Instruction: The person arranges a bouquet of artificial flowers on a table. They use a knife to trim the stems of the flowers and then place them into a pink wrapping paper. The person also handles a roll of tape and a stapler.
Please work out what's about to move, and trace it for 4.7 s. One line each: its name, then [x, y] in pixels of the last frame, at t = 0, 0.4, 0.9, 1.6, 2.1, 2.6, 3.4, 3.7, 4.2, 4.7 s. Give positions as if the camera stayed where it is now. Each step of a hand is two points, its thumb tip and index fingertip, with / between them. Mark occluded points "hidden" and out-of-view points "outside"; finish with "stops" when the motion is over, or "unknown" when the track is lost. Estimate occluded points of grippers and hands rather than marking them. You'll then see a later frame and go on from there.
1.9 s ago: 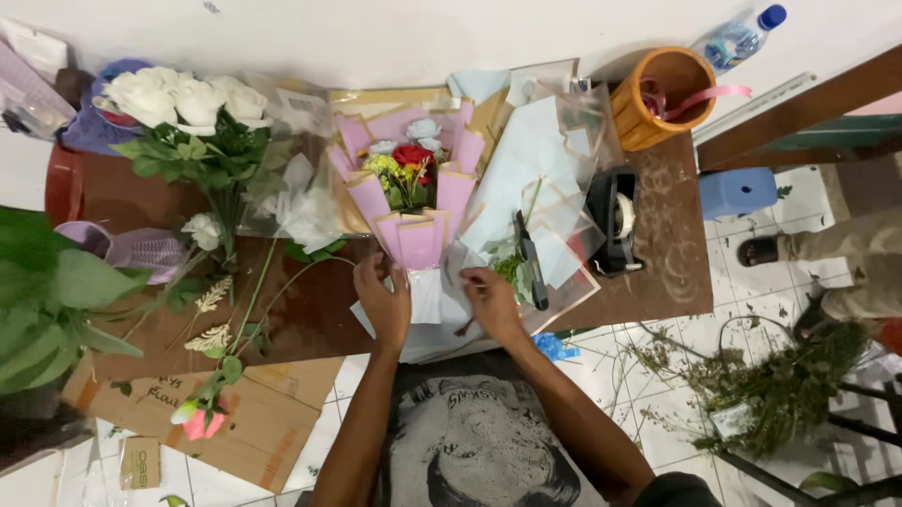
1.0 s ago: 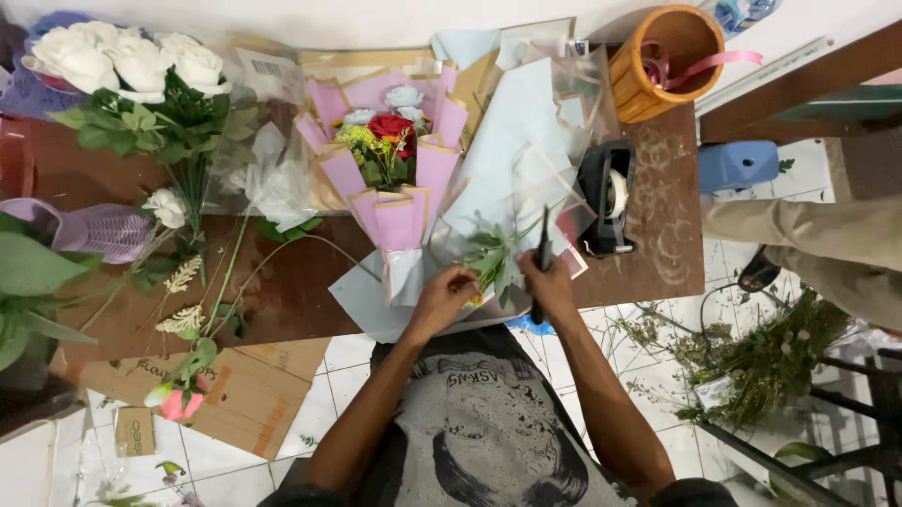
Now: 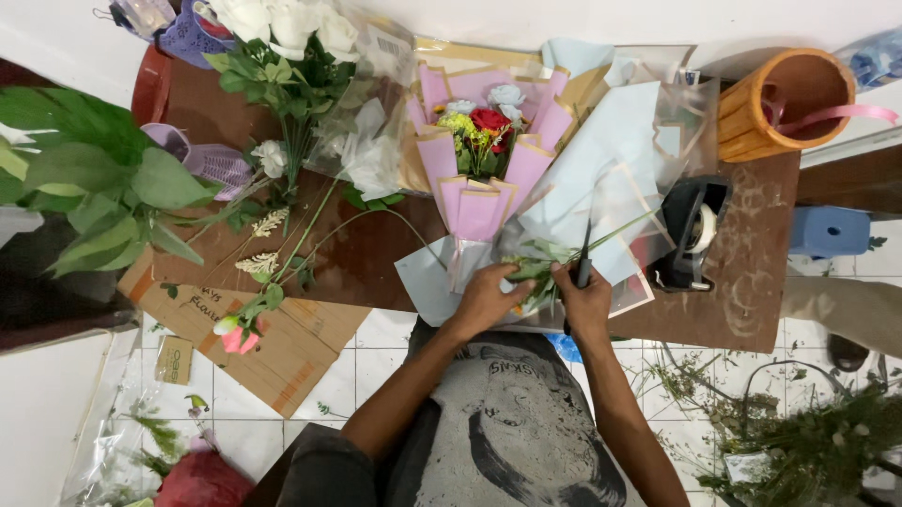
black utility knife: [584, 268] [619, 264] [623, 269] [587, 264] [587, 264] [587, 264] [587, 264] [587, 264] [587, 264] [589, 252]
leafy green sprig with orange flowers: [547, 263] [581, 265] [586, 269] [562, 263] stops
cream wheat-like sprig: [269, 223] [269, 223] [291, 210] [488, 237] [508, 150] [473, 152] [476, 156] [474, 155] [473, 153] [374, 153]
left hand: [537, 281]/[522, 268] [249, 247]/[243, 238] [265, 225]/[265, 219] [446, 258]/[450, 245] [440, 201]/[437, 189] [471, 195]/[468, 185] [467, 203]/[465, 190] [466, 202]/[465, 189] [464, 200]/[462, 187] [376, 186]/[373, 182]
right hand: [553, 265]/[561, 275] [600, 261]/[608, 275] [603, 261]/[609, 270] [464, 257]/[471, 263] [498, 177]/[500, 180] [472, 181]/[480, 180] [470, 184]/[478, 186] [469, 183]/[477, 185] [468, 183]/[475, 185] [585, 263]/[597, 253]

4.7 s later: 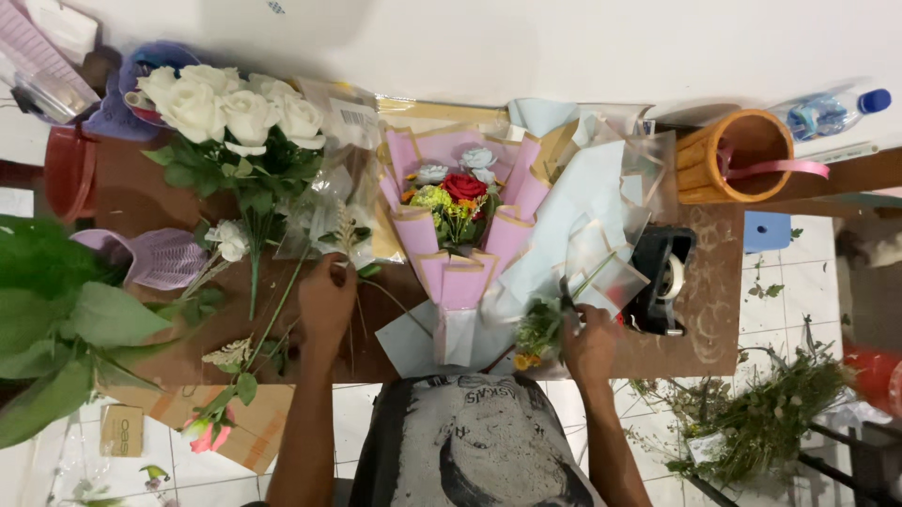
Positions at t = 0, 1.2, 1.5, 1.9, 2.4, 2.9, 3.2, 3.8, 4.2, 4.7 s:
black utility knife: [569, 307] [568, 321] [595, 351] [600, 358] [559, 356] [572, 350] [566, 349] [548, 343] stops
leafy green sprig with orange flowers: [540, 324] [545, 313] [529, 321] [536, 324] [542, 325] [537, 317] [532, 318] [525, 317] stops
cream wheat-like sprig: [345, 232] [364, 216] stops
left hand: [349, 265]/[345, 259] [538, 325]/[538, 317] [520, 318]/[518, 314] [533, 335]/[531, 326] [535, 337]/[531, 325] [530, 325]/[525, 318] [525, 329]/[521, 320] [521, 329]/[523, 323] [516, 324]/[515, 323] [519, 331]/[516, 329]
right hand: [566, 317]/[576, 306] [548, 326]/[551, 323] [582, 337]/[577, 338] [586, 346]/[585, 353] [548, 346]/[541, 371] [557, 336]/[551, 337] [549, 327]/[535, 329] [532, 330]/[532, 337] [532, 326]/[527, 341] [530, 334]/[530, 346]

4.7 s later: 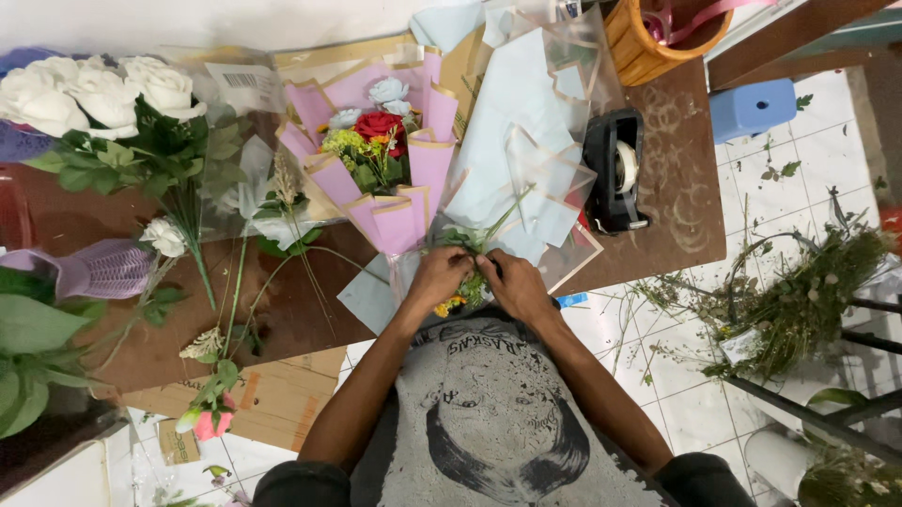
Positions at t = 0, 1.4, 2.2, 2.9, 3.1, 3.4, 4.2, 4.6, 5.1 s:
black utility knife: [496, 268] [506, 279] [543, 298] [539, 221] [522, 205] [505, 219] stops
leafy green sprig with orange flowers: [472, 251] [473, 260] [473, 272] [457, 258] [456, 257] [449, 245] [445, 254] [452, 254] [453, 256]
left hand: [474, 260]/[475, 261] [483, 270]/[480, 264] [468, 278]/[473, 291] [459, 261]/[462, 256] [457, 270]/[458, 263] [447, 264]/[449, 267] [448, 275]/[449, 270] [450, 282]/[453, 260] [447, 276]/[450, 270]
right hand: [482, 260]/[490, 273] [486, 269]/[497, 276] [479, 280]/[493, 285] [525, 216]/[529, 216] [524, 218]/[516, 212] [492, 244]/[488, 245] [506, 225]/[495, 236] [518, 226]/[511, 235] [515, 224]/[507, 235]

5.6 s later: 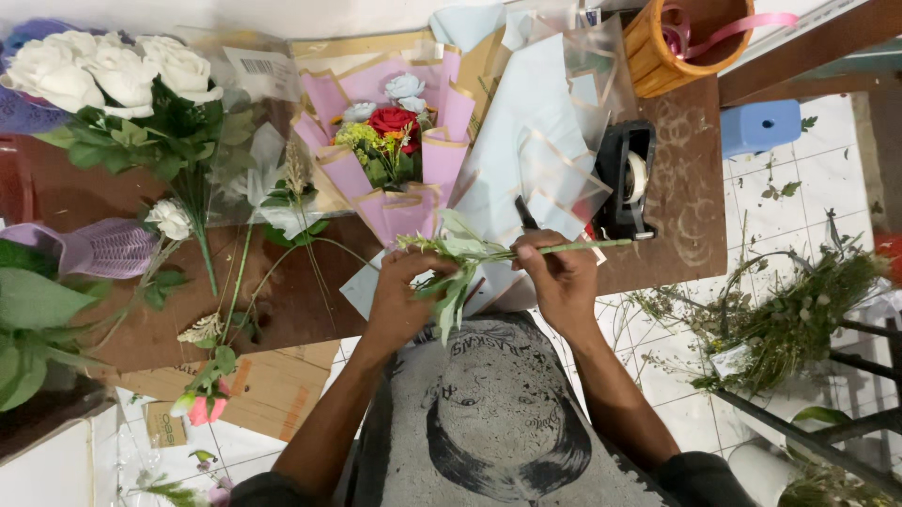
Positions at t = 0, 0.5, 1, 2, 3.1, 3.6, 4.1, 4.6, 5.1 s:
leafy green sprig with orange flowers: [462, 258] [468, 248] [463, 259] [450, 278] [454, 309] [450, 307] [449, 310] [453, 317] [447, 254]
left hand: [460, 283]/[461, 270] [454, 259]/[455, 250] [462, 282]/[477, 270] [447, 298]/[459, 294] [455, 318]/[460, 311] [443, 329]/[441, 322] [450, 319]/[449, 309] [445, 324]/[450, 332] [442, 266]/[444, 264]
right hand: [520, 251]/[518, 257] [492, 294]/[489, 289] [541, 244]/[532, 253] [486, 292]/[478, 287] [468, 315]/[468, 314] [473, 316]/[480, 321] [473, 313]/[469, 313] [478, 323]/[478, 329] [464, 276]/[467, 273]

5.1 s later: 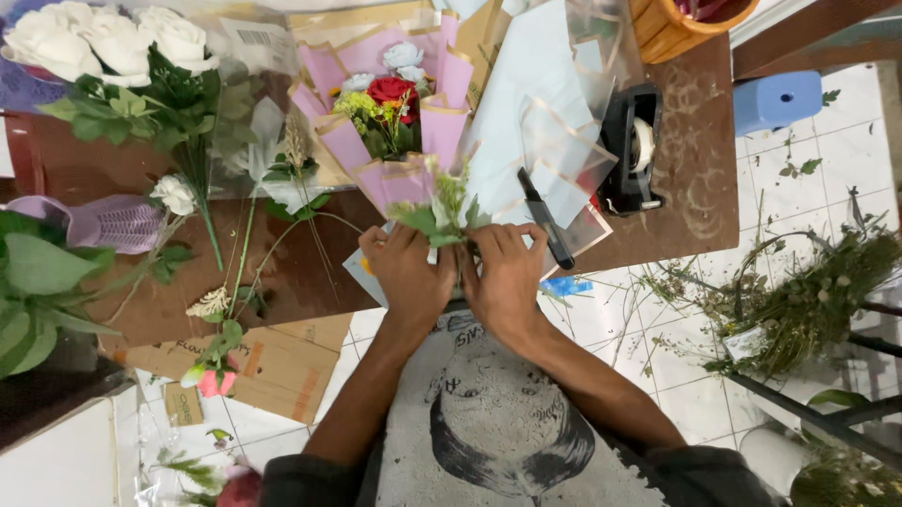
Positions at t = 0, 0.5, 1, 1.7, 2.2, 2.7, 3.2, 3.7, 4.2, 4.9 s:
leafy green sprig with orange flowers: [445, 221] [449, 296] [447, 210] [444, 277] [451, 275] [450, 238] [450, 263] [460, 299] [460, 255] [467, 285]
left hand: [441, 234]/[443, 231] [450, 299]/[459, 297] [441, 247]/[438, 254] [460, 269]/[463, 259] [456, 275]/[457, 278] [475, 273]/[478, 259] [459, 266]/[461, 256] [442, 311]/[467, 300] [461, 274]/[454, 284] [463, 280]/[452, 288]
right hand: [463, 243]/[465, 238] [471, 298]/[474, 301] [462, 235]/[465, 239] [474, 268]/[481, 269] [468, 278]/[472, 279] [466, 248]/[472, 252] [475, 282]/[479, 277] [480, 295]/[473, 303] [479, 273]/[486, 281] [482, 282]/[479, 284]

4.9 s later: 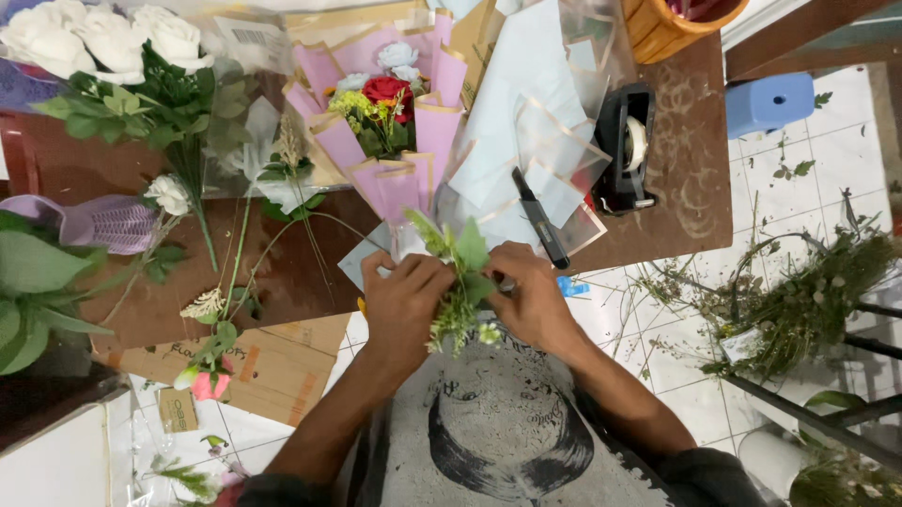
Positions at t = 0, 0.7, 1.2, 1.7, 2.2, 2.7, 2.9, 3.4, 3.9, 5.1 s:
leafy green sprig with orange flowers: [459, 280] [463, 291] [459, 264] [463, 291] [486, 298] [501, 272] [477, 281] [461, 283] [468, 249] [464, 262]
left hand: [456, 275]/[444, 284] [440, 331]/[447, 307] [447, 276]/[448, 283] [461, 307]/[456, 295] [472, 336]/[464, 295] [480, 288]/[475, 297] [459, 299]/[449, 262] [462, 316]/[476, 274] [455, 262]/[473, 250] [438, 300]/[477, 263]
right hand: [474, 277]/[472, 279] [486, 299]/[480, 302] [470, 276]/[466, 267] [492, 283]/[489, 282] [510, 281]/[508, 281] [541, 295]/[506, 286] [486, 283]/[489, 268] [504, 274]/[487, 267] [490, 249]/[489, 247] [489, 278]/[480, 271]

